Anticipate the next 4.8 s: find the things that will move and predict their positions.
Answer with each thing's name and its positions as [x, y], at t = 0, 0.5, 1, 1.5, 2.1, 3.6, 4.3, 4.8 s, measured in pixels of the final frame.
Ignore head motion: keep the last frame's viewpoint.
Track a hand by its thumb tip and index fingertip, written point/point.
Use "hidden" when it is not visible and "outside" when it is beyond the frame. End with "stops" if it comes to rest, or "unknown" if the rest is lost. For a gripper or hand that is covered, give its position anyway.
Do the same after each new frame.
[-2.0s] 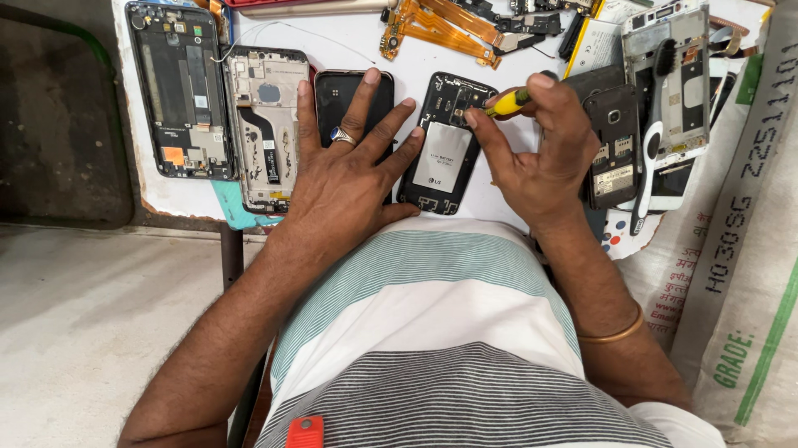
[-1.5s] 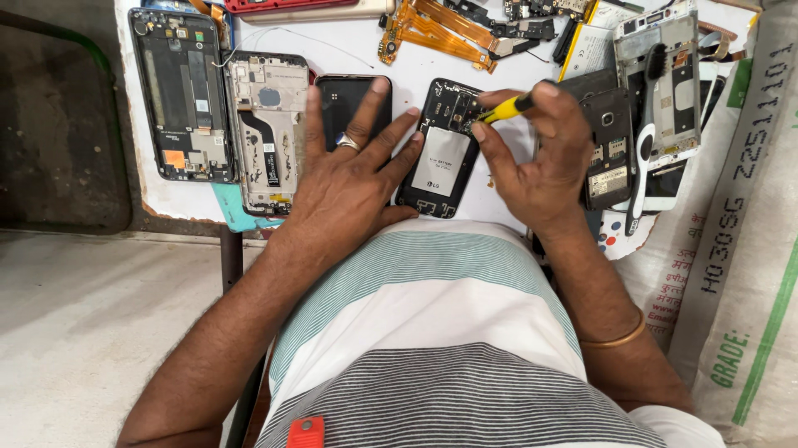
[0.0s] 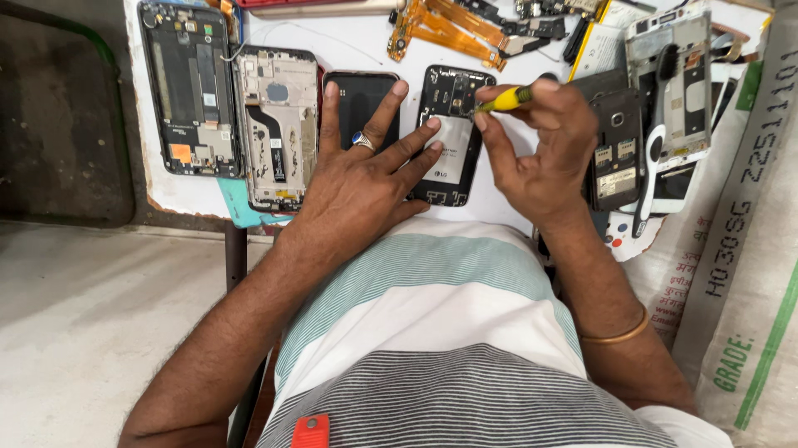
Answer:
yellow and black screwdriver: [512, 97] [527, 84] [517, 86] [506, 87] [505, 98] [520, 80] [519, 76] [510, 94]
right hand: [481, 111]/[539, 75] [491, 109]/[564, 58] [478, 108]/[548, 68] [471, 103]/[535, 61] [483, 114]/[538, 71] [487, 100]/[563, 51] [476, 103]/[558, 50] [480, 106]/[544, 64]

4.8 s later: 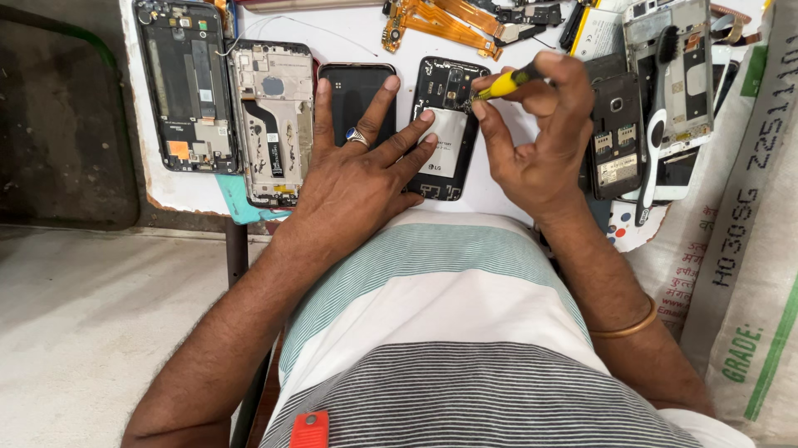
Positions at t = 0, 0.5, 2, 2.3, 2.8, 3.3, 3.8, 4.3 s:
yellow and black screwdriver: [507, 83] [506, 85] [514, 71] [498, 72] [507, 82] [507, 74] [512, 70] [511, 65]
right hand: [478, 97]/[541, 50] [483, 101]/[535, 60] [484, 88]/[555, 37] [474, 102]/[531, 48] [484, 101]/[542, 47] [475, 97]/[543, 44] [476, 91]/[548, 31] [468, 89]/[545, 28]

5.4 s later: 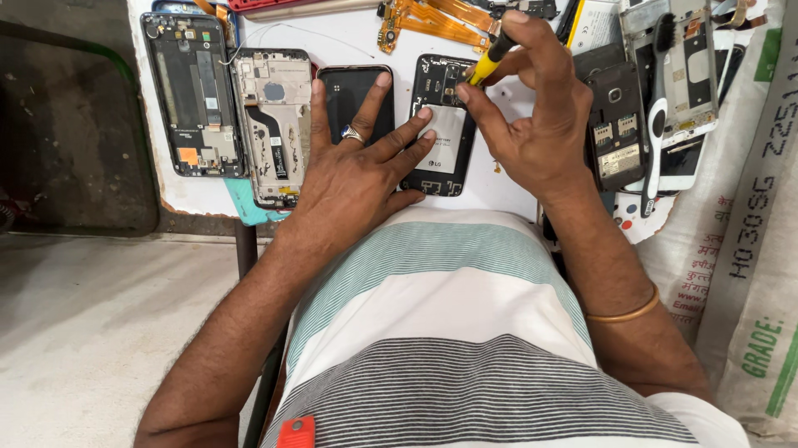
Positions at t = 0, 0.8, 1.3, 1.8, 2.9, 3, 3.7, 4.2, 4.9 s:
yellow and black screwdriver: [489, 62] [493, 67] [498, 68] [494, 68] [541, 66] [536, 69] [533, 63] [469, 47] [464, 49]
left hand: [418, 205]/[427, 143] [422, 207]/[429, 145] [421, 208]/[426, 146] [421, 209]/[427, 145] [449, 171]/[441, 139] [446, 163]/[440, 146] [425, 170]/[401, 157] [415, 176]/[405, 140] [415, 178]/[404, 143]
right hand: [457, 86]/[510, 23] [461, 93]/[521, 27] [462, 91]/[534, 38] [467, 99]/[533, 39] [497, 101]/[609, 9] [491, 101]/[603, 6] [497, 99]/[594, 28] [445, 73]/[511, 6] [440, 75]/[504, 9]

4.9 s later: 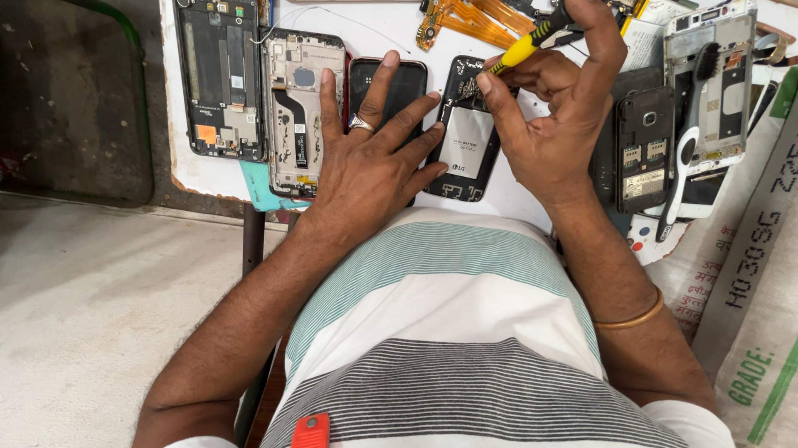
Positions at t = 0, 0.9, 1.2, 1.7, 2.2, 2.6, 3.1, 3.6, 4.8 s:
yellow and black screwdriver: [521, 50] [499, 68] [496, 70] [502, 76] [497, 64] [499, 74] [500, 63] [512, 58] [507, 64]
left hand: [441, 175]/[434, 139] [443, 174]/[437, 135] [444, 175]/[438, 136] [445, 174]/[438, 138] [446, 208]/[441, 135] [445, 203]/[441, 132] [441, 210]/[439, 135] stops
right hand: [488, 74]/[573, 14] [479, 85]/[534, 40] [474, 86]/[532, 32] [475, 95]/[536, 49] [461, 86]/[530, 35] [478, 87]/[538, 39] [468, 83]/[538, 24] [470, 81]/[542, 18] [473, 88]/[540, 24]

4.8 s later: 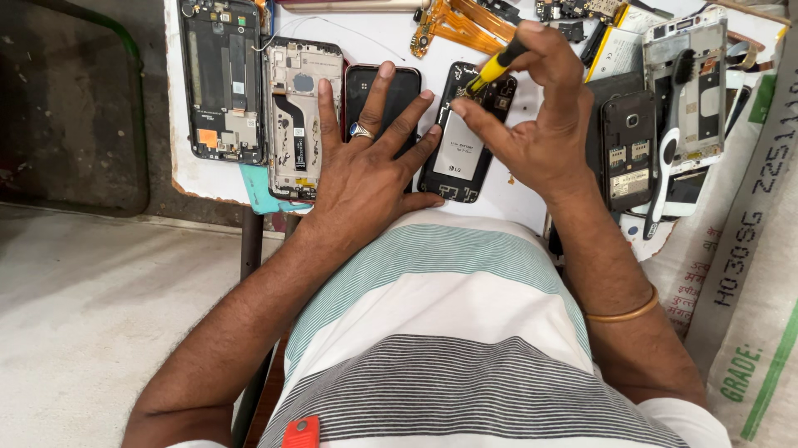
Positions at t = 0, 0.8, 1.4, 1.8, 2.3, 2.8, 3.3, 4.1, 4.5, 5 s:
yellow and black screwdriver: [495, 68] [489, 67] [536, 44] [506, 55] [506, 58] [489, 71] [492, 72] [567, 50] [569, 73] [593, 110]
left hand: [436, 213]/[433, 140] [435, 212]/[434, 138] [436, 213]/[435, 139] [435, 212]/[435, 139] [436, 212]/[434, 140] [435, 213]/[435, 140] [437, 214]/[436, 140] [451, 207]/[440, 130] [465, 157]/[456, 149] [472, 170]/[449, 149]
right hand: [463, 93]/[524, 30] [466, 93]/[523, 27] [497, 78]/[585, 13] [478, 86]/[548, 18] [476, 87]/[547, 19] [461, 100]/[520, 44] [466, 100]/[525, 40] [518, 88]/outside [515, 112]/[640, 23] [551, 124]/[673, 82]

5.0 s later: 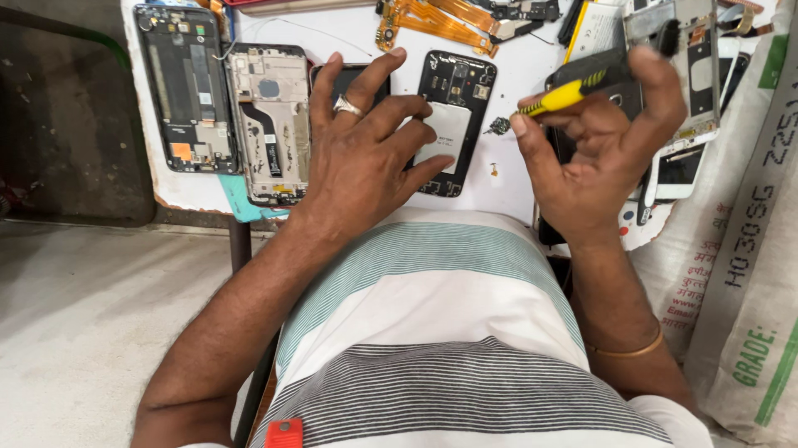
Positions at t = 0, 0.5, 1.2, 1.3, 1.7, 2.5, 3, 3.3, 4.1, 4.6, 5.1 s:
yellow and black screwdriver: [564, 96] [536, 102] [524, 106] [512, 113] [512, 116] [501, 112] [505, 109] [507, 107] [510, 107] [513, 100] [512, 86]
black LG phone with exposed silver battery: [449, 124] [451, 118] [450, 117] [450, 118] [450, 116] [446, 119] [445, 118] [446, 118] [445, 117] [446, 115] [444, 108]
left hand: [449, 165]/[425, 144] [427, 200]/[433, 131] [425, 202]/[432, 132] [426, 201]/[432, 133] [425, 199]/[430, 128] [423, 200]/[428, 130] [423, 201]/[429, 129] [423, 202]/[428, 131] [423, 203]/[427, 131] [428, 200]/[428, 128] [431, 193]/[424, 124]
right hand: [525, 112]/[642, 61] [512, 122]/[589, 73] [499, 125]/[569, 85] [488, 130]/[551, 92] [483, 131]/[547, 98] [474, 130]/[536, 89] [470, 133]/[538, 87] [476, 133]/[538, 88] [481, 131]/[547, 82] [482, 124]/[554, 65] [480, 107]/[550, 53]

